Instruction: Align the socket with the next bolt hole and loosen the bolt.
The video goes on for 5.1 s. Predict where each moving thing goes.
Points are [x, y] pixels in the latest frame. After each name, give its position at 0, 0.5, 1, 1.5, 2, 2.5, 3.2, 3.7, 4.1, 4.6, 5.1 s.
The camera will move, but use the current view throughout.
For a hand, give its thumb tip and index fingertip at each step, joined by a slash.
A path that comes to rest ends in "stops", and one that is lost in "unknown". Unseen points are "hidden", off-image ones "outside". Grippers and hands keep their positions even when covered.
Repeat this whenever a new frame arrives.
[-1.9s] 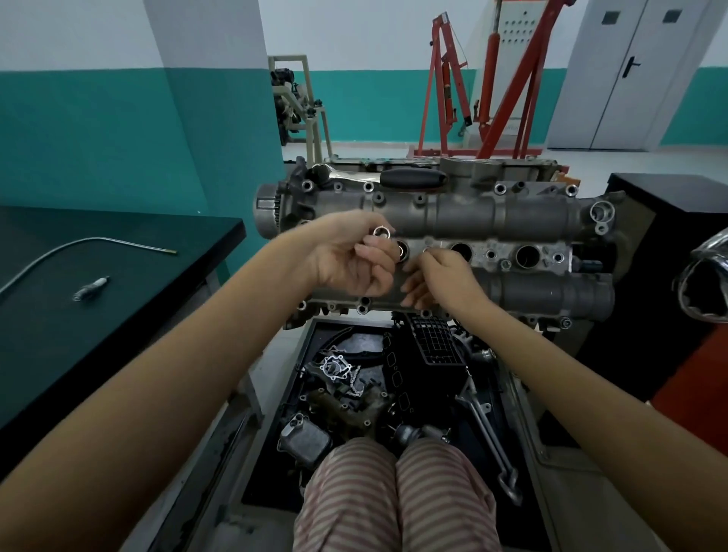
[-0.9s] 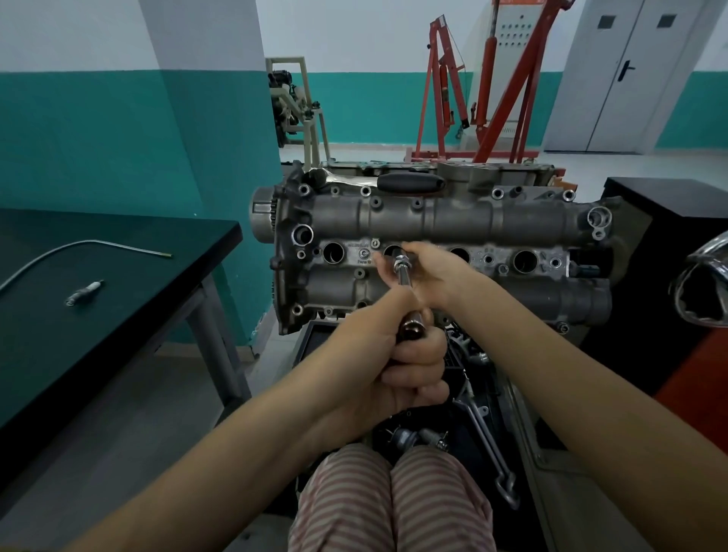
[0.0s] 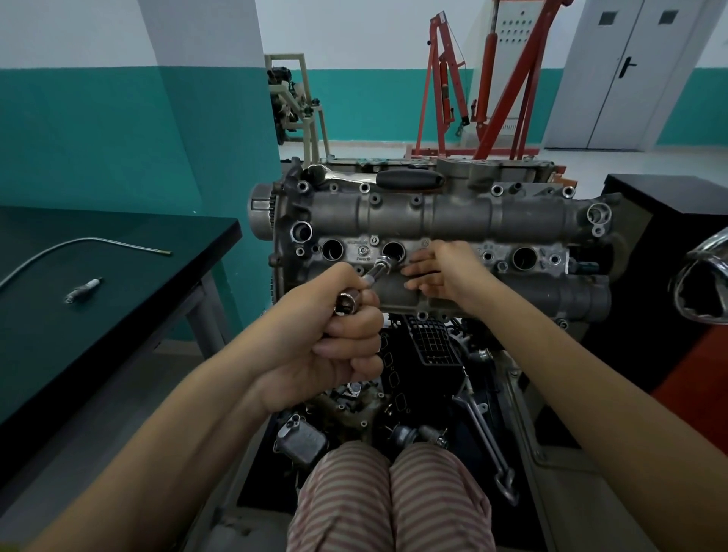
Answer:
long chrome spark plug socket: [364, 283] [374, 270] [376, 232] [526, 200] [416, 248] [397, 266] [396, 236] [384, 244] [386, 246] [389, 246] [406, 246]
left hand: [377, 284]/[366, 301] [383, 276]/[373, 290] [386, 223]/[382, 248] [324, 251]/[324, 263] [340, 233]/[347, 245] [396, 264]/[403, 249] [404, 231]/[399, 230] [393, 242]/[393, 240] [405, 252]/[403, 230] [395, 247]/[398, 234] [415, 250]/[408, 235]
right hand: [428, 247]/[410, 260] [420, 251]/[406, 258] [385, 251]/[398, 241] [450, 212]/[452, 227] [390, 255]/[401, 251] [385, 259]/[398, 247] [395, 249]/[403, 248] [390, 254]/[397, 247] [389, 259]/[395, 247] [382, 256]/[398, 248] [389, 258]/[398, 249]

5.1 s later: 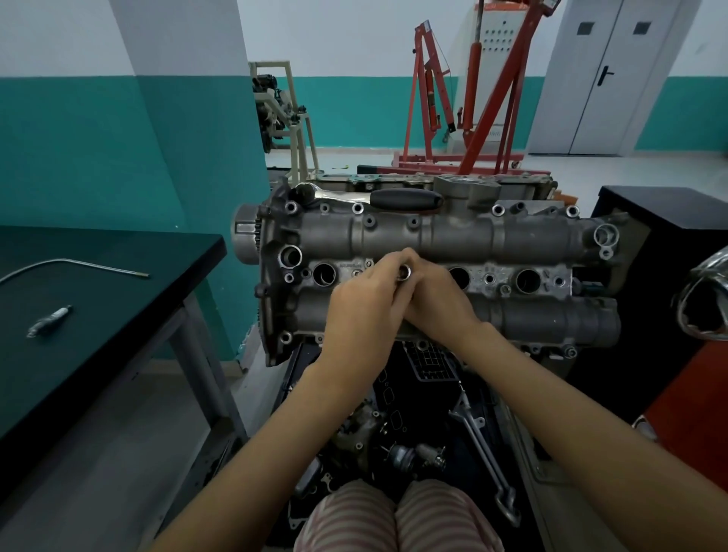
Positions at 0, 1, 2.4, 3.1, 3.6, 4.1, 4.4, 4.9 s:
long chrome spark plug socket: [404, 272] [396, 265] [387, 281] [393, 279] [398, 278] [396, 276] [394, 276] [390, 275]
left hand: [415, 278]/[407, 262] [413, 260]/[401, 249] [398, 282]/[391, 265] [395, 284]/[413, 256] [402, 274]/[385, 267] [408, 258]/[369, 279] [405, 255]/[370, 281] [421, 261]/[364, 286]
right hand: [386, 283]/[395, 273] [381, 273]/[382, 261] [383, 284]/[379, 271] [384, 286]/[384, 274] [390, 285]/[389, 278] [392, 288]/[394, 282] [381, 287]/[389, 270] [385, 287]/[397, 275]

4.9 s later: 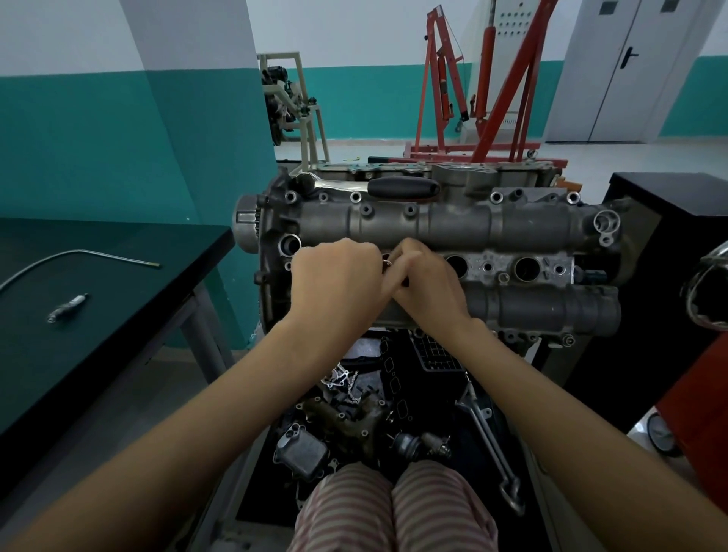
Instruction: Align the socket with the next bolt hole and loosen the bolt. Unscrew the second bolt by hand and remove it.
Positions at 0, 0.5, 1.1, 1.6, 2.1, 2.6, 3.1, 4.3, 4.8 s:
long chrome spark plug socket: [386, 263] hidden hidden hidden [377, 265] [376, 290] [384, 324] [377, 321] [342, 305]
left hand: [413, 248]/[358, 273] [400, 272]/[379, 255] [410, 244]/[358, 277] [410, 251]/[366, 259] [385, 259]/[377, 274] [391, 288]/[375, 301] [391, 358]/[408, 374] [380, 319]/[388, 357] [356, 304]/[363, 341]
right hand: [383, 275]/[395, 263] [387, 273]/[389, 266] [381, 279]/[387, 250] [407, 262]/[401, 243] [425, 262]/[407, 264] [400, 262]/[387, 270] [408, 269]/[404, 269] [408, 263]/[401, 271] [406, 259]/[403, 264]

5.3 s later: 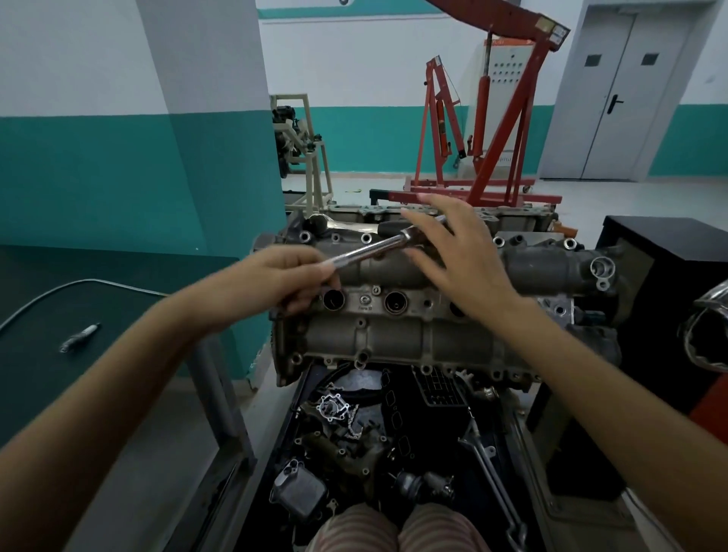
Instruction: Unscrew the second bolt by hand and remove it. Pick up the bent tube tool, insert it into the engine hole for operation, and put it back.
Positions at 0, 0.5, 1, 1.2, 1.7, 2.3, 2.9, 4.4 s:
long chrome spark plug socket: [370, 250] [367, 206] [364, 209] [361, 209] [354, 211] hidden hidden hidden
flexible magnetic pickup tool with black handle: [59, 288] [59, 288] [59, 288] [59, 288] [59, 288] [59, 288] [11, 303] [504, 87]
left hand: [336, 267]/[338, 291] [336, 196]/[338, 196] [336, 210]/[342, 208] [329, 200]/[336, 200] [303, 197]/[318, 197] [72, 296]/[81, 294] outside [380, 181]/[364, 212]
right hand: [407, 247]/[409, 209] [386, 208]/[379, 192] [390, 204]/[395, 221] [389, 204]/[402, 222] [391, 197]/[388, 203] [130, 252]/[149, 263] [42, 356]/[51, 370] [513, 74]/[499, 156]

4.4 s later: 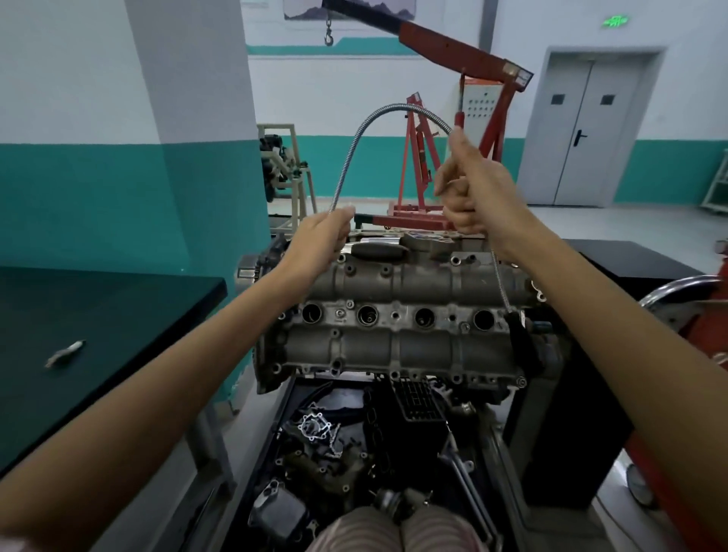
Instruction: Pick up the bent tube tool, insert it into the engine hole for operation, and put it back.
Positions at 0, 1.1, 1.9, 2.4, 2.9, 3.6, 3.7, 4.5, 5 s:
flexible magnetic pickup tool with black handle: [450, 134] [449, 262] [410, 251] [407, 306] [402, 277] [389, 233] [372, 231] [510, 171] [516, 168]
spark plug with white insulator: hidden hidden hidden hidden hidden hidden hidden [362, 311] [325, 299]
left hand: [350, 209]/[335, 235] [367, 277]/[373, 296] [372, 247]/[370, 282] [365, 274]/[364, 304] [359, 268]/[363, 300] [368, 235]/[385, 263] [382, 239]/[410, 252] [366, 311]/[359, 309] [314, 271]/[327, 278]
right hand: [446, 130]/[440, 191] [410, 244]/[446, 283] [399, 245]/[425, 296] [381, 298]/[403, 328] [386, 254]/[410, 304] [353, 227]/[377, 224] [331, 220]/[354, 211] [423, 159]/[436, 166] [459, 142]/[456, 157]

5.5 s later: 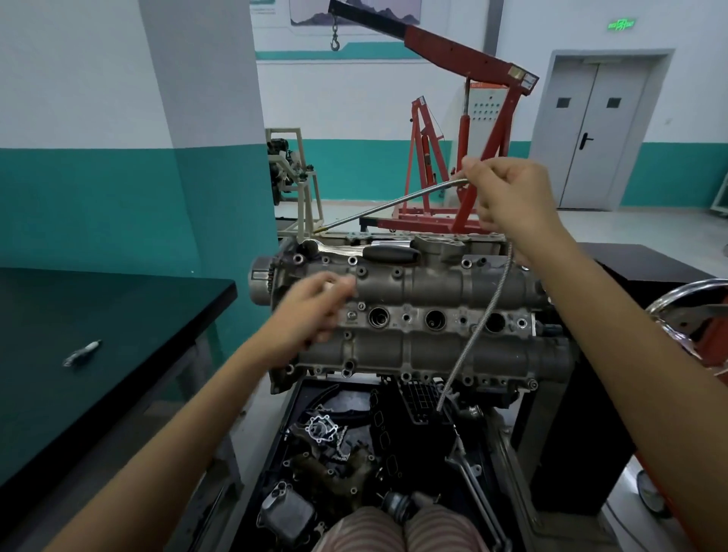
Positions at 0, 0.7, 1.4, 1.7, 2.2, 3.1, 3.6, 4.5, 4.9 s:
long chrome spark plug socket: hidden hidden [271, 241] [253, 259] hidden hidden hidden hidden hidden
flexible magnetic pickup tool with black handle: [495, 193] [196, 195] [62, 222] [57, 230] [0, 153] outside [34, 289] [73, 309] [81, 312]
spark plug with white insulator: [330, 288] hidden hidden hidden hidden hidden hidden [48, 340] [83, 338]
left hand: [353, 280]/[353, 298] [208, 233]/[218, 262] [68, 256]/[69, 282] [67, 269]/[64, 296] [36, 209]/[38, 240] [62, 327]/[51, 348] [35, 355]/[23, 375] [44, 348]/[44, 356] [91, 336]/[80, 343]
right hand: [466, 155]/[452, 174] [230, 225]/[228, 224] [59, 354]/[67, 375] [59, 368]/[66, 390] [68, 329]/[83, 347] [47, 380]/[70, 381] outside [73, 390]/[54, 393] [128, 419]/[116, 430]

